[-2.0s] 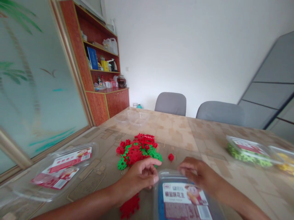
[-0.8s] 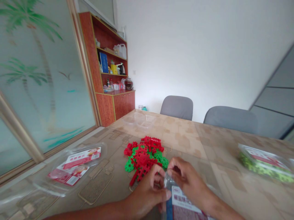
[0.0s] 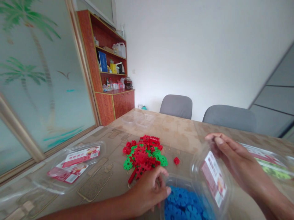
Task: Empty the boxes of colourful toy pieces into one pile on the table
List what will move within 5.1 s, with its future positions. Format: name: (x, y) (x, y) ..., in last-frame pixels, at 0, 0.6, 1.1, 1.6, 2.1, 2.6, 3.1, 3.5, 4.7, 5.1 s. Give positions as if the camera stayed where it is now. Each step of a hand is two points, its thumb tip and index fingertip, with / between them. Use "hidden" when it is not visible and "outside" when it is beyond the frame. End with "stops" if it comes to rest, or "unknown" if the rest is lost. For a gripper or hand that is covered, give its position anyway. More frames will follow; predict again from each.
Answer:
clear plastic box for blue pieces: (187, 202) (180, 199) (180, 199) (179, 188) (146, 135) (142, 130) (156, 130) (158, 140) (146, 118) (146, 118)
clear lid with white and maroon label: (213, 178) (188, 184) (126, 160) (95, 147) stops
bunch of blue toy pieces: (186, 205) (176, 202) (176, 202) (179, 189) (148, 134) (139, 142) (143, 155) stops
clear plastic box for lime green pieces: (269, 166) (269, 166) (269, 166) (269, 166) (269, 166) (269, 166) (269, 166) (269, 166) (269, 166) (239, 168)
clear lid with white and pink label: (264, 155) (264, 155) (264, 155) (264, 155) (264, 155) (264, 155) (264, 155) (264, 155) (264, 155) (235, 159)
bunch of lime green toy pieces: (273, 170) (273, 170) (273, 170) (273, 170) (273, 170) (273, 170) (273, 170) (273, 170) (273, 170) (239, 173)
red toothed square toy piece: (136, 206) (136, 206) (136, 206) (136, 206) (137, 196) (126, 181) stops
left hand: (170, 190)/(168, 179) (166, 170)/(166, 152) unknown
right hand: (216, 136)/(208, 139) (182, 140)/(181, 150) unknown

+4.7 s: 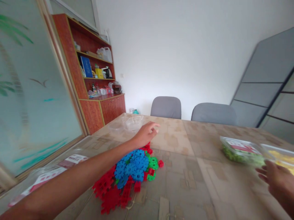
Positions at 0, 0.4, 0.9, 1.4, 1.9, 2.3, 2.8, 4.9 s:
clear plastic box for lime green pieces: (242, 153) (227, 159) (198, 170) (173, 205) (181, 212) (176, 207) (176, 205) (183, 191)
clear lid with white and pink label: (242, 146) (228, 151) (198, 163) (171, 199) (177, 210) (168, 206) (165, 205) (74, 138)
bunch of lime green toy pieces: (241, 156) (226, 162) (198, 175) (171, 213) (172, 219) (159, 213) (160, 209) (180, 195)
left hand: (156, 131)/(159, 128) (194, 166)/(199, 162) (181, 160)/(177, 149) (155, 175)/(161, 164) (163, 189)/(158, 173) (161, 198)/(151, 183) (159, 199)/(155, 190) (71, 134)/(70, 128)

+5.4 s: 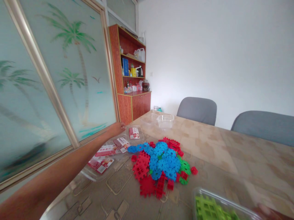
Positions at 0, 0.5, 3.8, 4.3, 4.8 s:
clear plastic box for lime green pieces: (207, 206) (194, 203) (148, 115) stops
bunch of lime green toy pieces: (206, 210) (193, 206) (155, 156) stops
plain translucent lid: outside outside outside (237, 217) outside
left hand: (129, 125)/(126, 128) (161, 184)/(170, 169) (207, 199)/(217, 202) outside/(193, 180) outside/(194, 188)

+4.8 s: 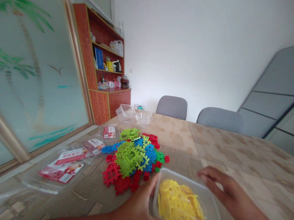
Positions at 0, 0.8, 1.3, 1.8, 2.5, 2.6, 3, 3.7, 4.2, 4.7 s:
plain translucent lid: (185, 197) (184, 197) (183, 196) (182, 198) (181, 194) (181, 193) (181, 193) (181, 191) (182, 192) (189, 199)
bunch of yellow toy pieces: (179, 202) (179, 202) (181, 197) (179, 200) (179, 194) (179, 194) (178, 193) (177, 190) (175, 189) (189, 204)
left hand: outside/(165, 173) outside/(161, 172) outside outside outside outside outside outside outside outside/(200, 196)
right hand: (204, 175)/(203, 186) (174, 166)/(174, 173) unknown

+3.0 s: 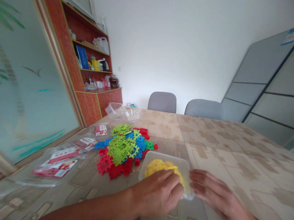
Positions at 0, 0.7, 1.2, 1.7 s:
clear plastic box for yellow pieces: (166, 175) (165, 174) (166, 174) (170, 179)
plain translucent lid: (166, 170) (166, 169) (167, 170) (171, 175)
bunch of yellow toy pieces: (164, 170) (162, 169) (161, 169) (171, 178)
left hand: (180, 196)/(176, 193) (180, 192)/(177, 190) (184, 198)/(180, 187) (176, 194)/(179, 168)
right hand: (206, 192)/(190, 189) (203, 193)/(189, 185) (200, 182)/(189, 183) (194, 177)/(187, 164)

